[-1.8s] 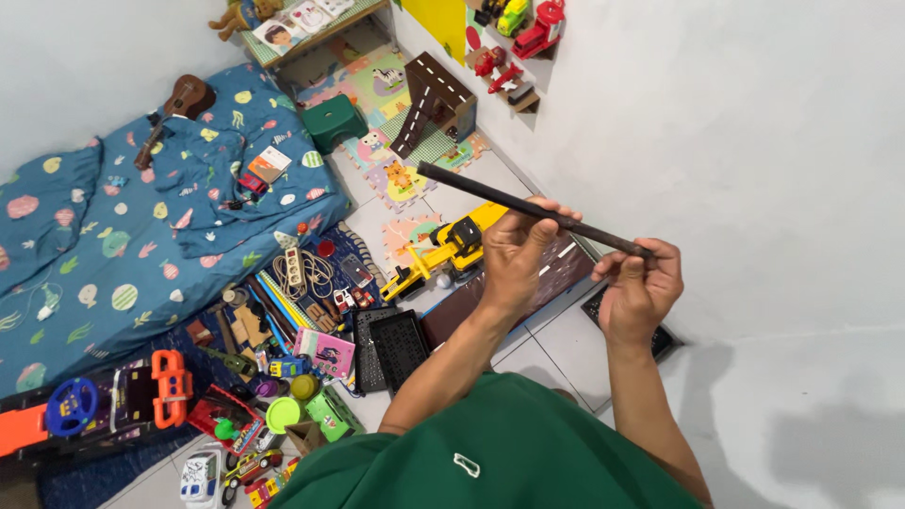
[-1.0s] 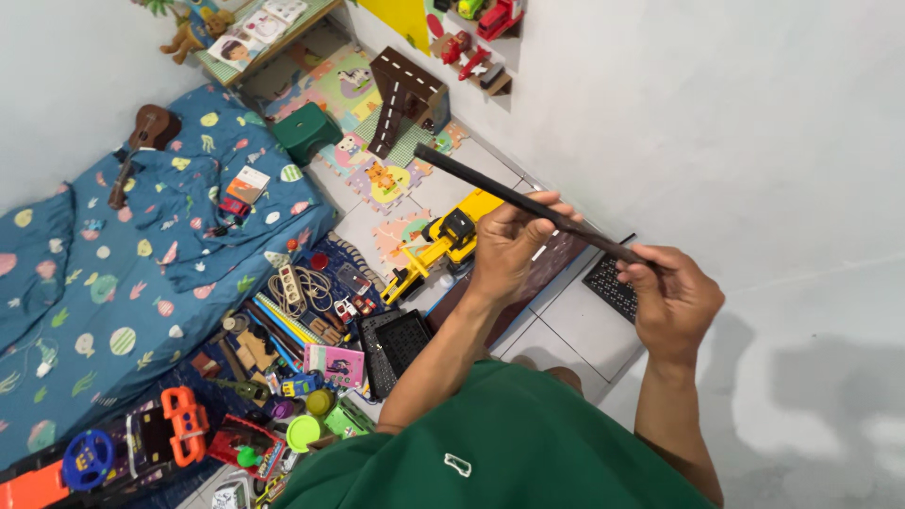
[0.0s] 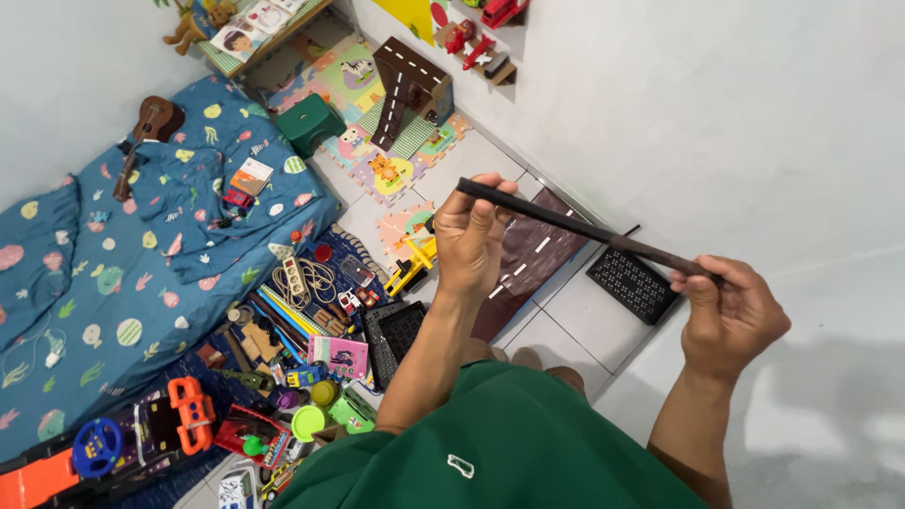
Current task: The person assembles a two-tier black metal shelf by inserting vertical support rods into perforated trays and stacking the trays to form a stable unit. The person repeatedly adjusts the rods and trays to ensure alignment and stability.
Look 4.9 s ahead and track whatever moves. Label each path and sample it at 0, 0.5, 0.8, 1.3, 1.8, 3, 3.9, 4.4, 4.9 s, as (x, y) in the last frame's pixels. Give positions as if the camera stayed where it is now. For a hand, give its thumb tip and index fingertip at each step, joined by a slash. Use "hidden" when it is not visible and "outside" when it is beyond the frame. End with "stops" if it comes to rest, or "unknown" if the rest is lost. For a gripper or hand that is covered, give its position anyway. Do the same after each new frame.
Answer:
black rod with rusty brown end: (588, 230) (610, 231) (621, 239) (700, 263) (679, 347) (699, 327) (704, 327) (703, 329) (694, 324)
black perforated tray with legs: (632, 284) (632, 284) (632, 284) (632, 284) (632, 284) (653, 315) (663, 318) (663, 318) (646, 325)
left hand: (483, 203)/(493, 179) (504, 197)/(509, 169) (506, 196)/(509, 166) (523, 219)/(534, 217) (569, 325)/(573, 336) (643, 342)/(646, 328) (644, 343)/(648, 329) (641, 342)/(644, 328) (626, 359)/(634, 344)
right hand: (696, 266)/(701, 265) (727, 273)/(706, 279) (735, 276)/(706, 282) (731, 316)/(717, 311) (659, 373)/(657, 361) (715, 334)/(715, 337) (714, 334)/(716, 335) (711, 337)/(717, 336) (706, 331)/(707, 333)

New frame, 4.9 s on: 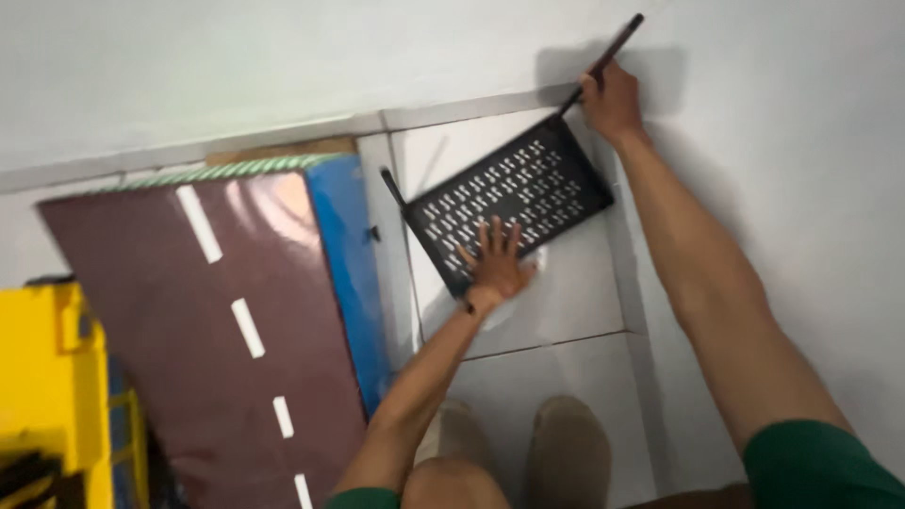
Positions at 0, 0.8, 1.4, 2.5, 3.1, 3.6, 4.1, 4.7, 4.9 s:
black rod with rusty brown end: (601, 65) (519, 104) (519, 104) (542, 169) (588, 152) (595, 177) (577, 230) (593, 234) (588, 252)
black perforated tray with legs: (508, 206) (499, 245) (508, 246) (420, 178) (469, 266) (453, 274) (436, 289) (452, 351) (455, 367)
left hand: (540, 270)/(517, 230) (410, 289)/(432, 295) (473, 188)/(427, 149) (448, 204)/(368, 156) (380, 212)/(410, 169) (471, 268)/(367, 223) (444, 291)/(380, 262) (451, 306)/(403, 272) (455, 320)/(420, 281)
right hand: (585, 72)/(589, 74) (570, 190)/(587, 191) (536, 146)/(534, 144) (463, 183)/(541, 200) (472, 204)/(530, 179) (471, 247)/(517, 208) (470, 283)/(508, 260) (476, 293)/(523, 269) (472, 287)/(542, 284)

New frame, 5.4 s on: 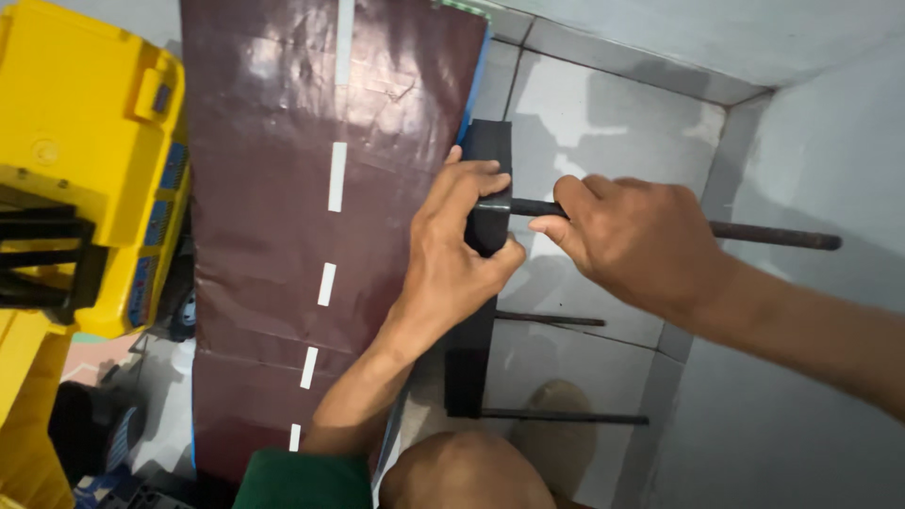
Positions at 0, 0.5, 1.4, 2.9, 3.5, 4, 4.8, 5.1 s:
black rod with rusty brown end: (676, 226) (700, 255) (686, 259) outside outside outside outside outside
black perforated tray with legs: (478, 269) (499, 271) (493, 275) (546, 109) (551, 16) (544, 28) (536, 75) (531, 121)
left hand: (511, 235)/(504, 187) (525, 258)/(530, 210) (519, 259)/(527, 214) outside outside outside outside outside
right hand: (539, 235)/(587, 228) (552, 254)/(603, 264) (558, 257)/(615, 264) (817, 180)/(836, 149) outside outside outside/(851, 17) (701, 82)/(682, 100)

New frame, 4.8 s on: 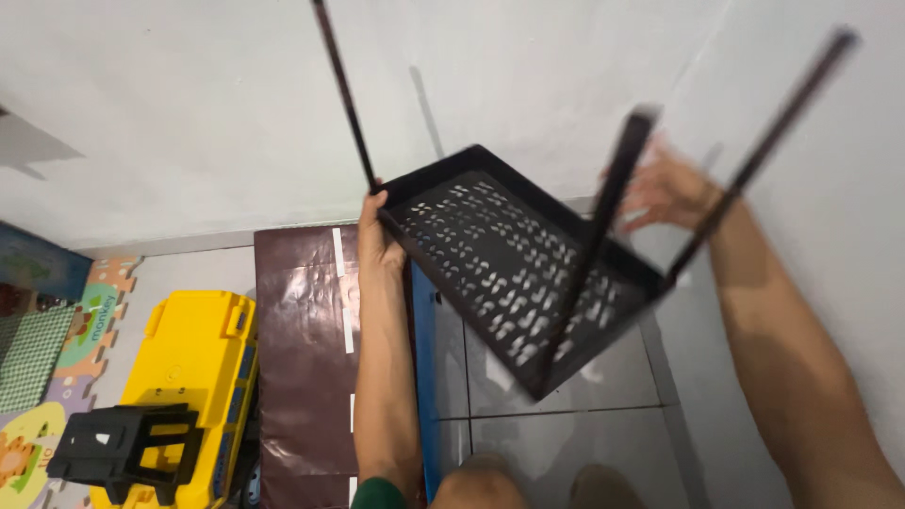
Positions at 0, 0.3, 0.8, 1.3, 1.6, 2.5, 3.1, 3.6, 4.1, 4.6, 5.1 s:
black rod with rusty brown end: (344, 91) (452, 99) (459, 191) (464, 302) (464, 302) (464, 302) hidden hidden hidden hidden hidden
black perforated tray with legs: (516, 269) (535, 298) (525, 313) (527, 384) (525, 381) (525, 381) (525, 381) (525, 381) (525, 381) (555, 413) (557, 415)
plain black rod: hidden hidden hidden hidden hidden hidden hidden hidden outside (516, 466) outside
left hand: (387, 194)/(386, 180) (447, 192)/(453, 184) (444, 328)/(457, 324) (460, 480)/(474, 479) outside outside outside outside outside outside outside
right hand: (658, 141)/(600, 181) (563, 240)/(571, 250) (559, 272)/(562, 280) (529, 341)/(545, 344) (567, 403)/(579, 405) outside outside outside outside (507, 443)/(502, 458) (555, 505)/(560, 502)

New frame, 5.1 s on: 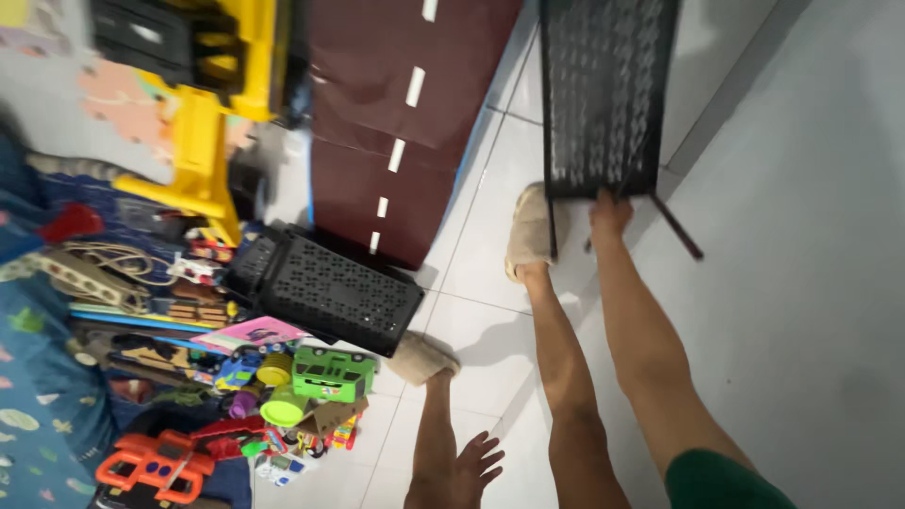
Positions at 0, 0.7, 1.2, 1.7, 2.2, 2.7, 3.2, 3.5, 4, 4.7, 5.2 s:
black rod with rusty brown end: hidden (236, 148) outside outside outside outside outside outside outside outside outside
black perforated tray with legs: (605, 88) (453, 61) (132, 141) outside outside outside outside outside outside outside outside
plain black rod: (601, 219) (660, 322) hidden hidden hidden hidden hidden hidden hidden hidden hidden
left hand: (476, 436)/(486, 427) outside unknown
right hand: (602, 180)/(606, 179) (606, 341)/(605, 340) unknown

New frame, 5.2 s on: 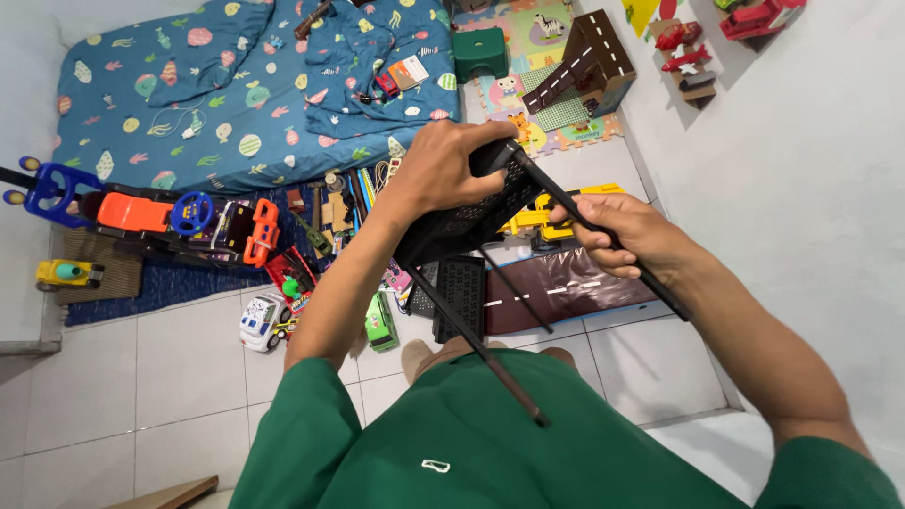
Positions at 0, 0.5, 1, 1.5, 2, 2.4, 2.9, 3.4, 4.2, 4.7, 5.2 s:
black rod with rusty brown end: (478, 346) (498, 318) (492, 319) (557, 324) (553, 235) (563, 107) (561, 86) (572, 88) (572, 90) (579, 101) (523, 172)
black perforated tray with legs: (467, 209) (467, 202) (488, 184) (492, 195) (448, 171) (465, 151) (481, 158) (490, 163) (493, 162) (494, 166) (513, 180)
plain black rod: (601, 233) (579, 206) (600, 241) (631, 204) (508, 74) (412, 66) (424, 103) (429, 111) (426, 116) (433, 112) (411, 97)
left hand: (499, 175)/(510, 130) (508, 172)/(511, 140) (519, 185)/(521, 145) (523, 175)/(512, 141) (413, 124)/(387, 115) (409, 156)/(393, 159) (446, 176)/(426, 190) (459, 189)/(434, 181) (468, 190)/(436, 184) (463, 191)/(431, 196) (462, 208)/(465, 197)
right hand: (585, 202)/(557, 218) (564, 211)/(566, 182) (555, 186)/(570, 221) (546, 185)/(580, 185) (876, 5)/(831, 34) (590, 219)/(591, 206) (539, 194)/(550, 166) (541, 183)/(544, 163) (545, 189)/(546, 163) (543, 193)/(551, 184) (556, 244)/(584, 218)

